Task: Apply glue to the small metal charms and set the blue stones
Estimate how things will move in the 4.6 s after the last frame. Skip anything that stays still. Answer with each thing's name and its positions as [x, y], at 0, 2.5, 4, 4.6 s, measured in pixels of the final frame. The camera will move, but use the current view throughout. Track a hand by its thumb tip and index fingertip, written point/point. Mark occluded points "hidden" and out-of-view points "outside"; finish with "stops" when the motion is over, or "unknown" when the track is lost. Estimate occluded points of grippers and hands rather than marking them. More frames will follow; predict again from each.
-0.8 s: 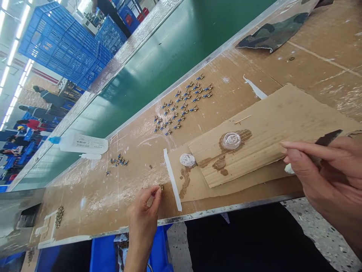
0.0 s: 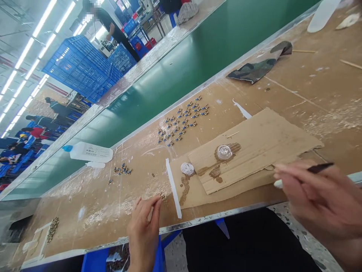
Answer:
small metal charm: [163, 197] [185, 248] [159, 199] [194, 125]
dark hand tool with white tip: [304, 174] [201, 226] [299, 173] [293, 150]
left hand: [161, 203]/[162, 201] outside/[189, 268] [155, 197]/[155, 193] [192, 125]/[190, 128]
right hand: [275, 176]/[274, 167] [196, 252]/[190, 244] [283, 174]/[275, 160] [279, 152]/[273, 143]

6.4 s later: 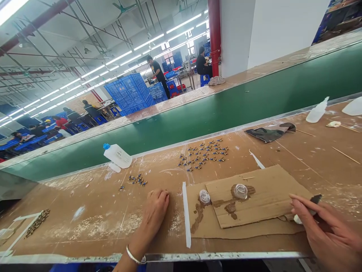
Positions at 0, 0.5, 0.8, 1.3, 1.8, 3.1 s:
left hand: [167, 195]/[169, 198] [174, 213]/[174, 222] [174, 211]/[177, 217] [170, 218]/[175, 217] [166, 210]/[170, 208] [168, 219]/[169, 226]

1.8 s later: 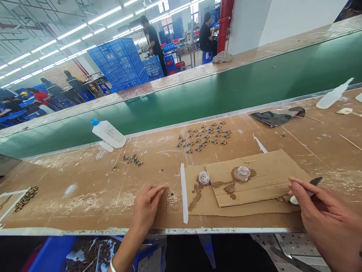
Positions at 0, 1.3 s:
left hand: [162, 189]/[167, 187] [165, 198]/[165, 204]

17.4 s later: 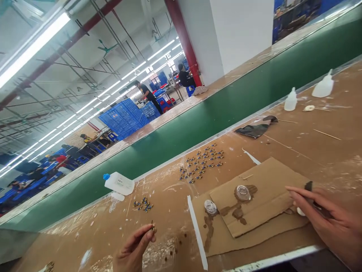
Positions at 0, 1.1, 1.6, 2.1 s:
small metal charm: [153, 227] [251, 183] stops
dark hand tool with white tip: [305, 198] [317, 182] stops
left hand: [152, 233]/[150, 227] [254, 184]/[247, 186] stops
right hand: [292, 198]/[288, 190] [310, 186]/[300, 181] [313, 186]/[301, 181] [314, 186]/[302, 181]

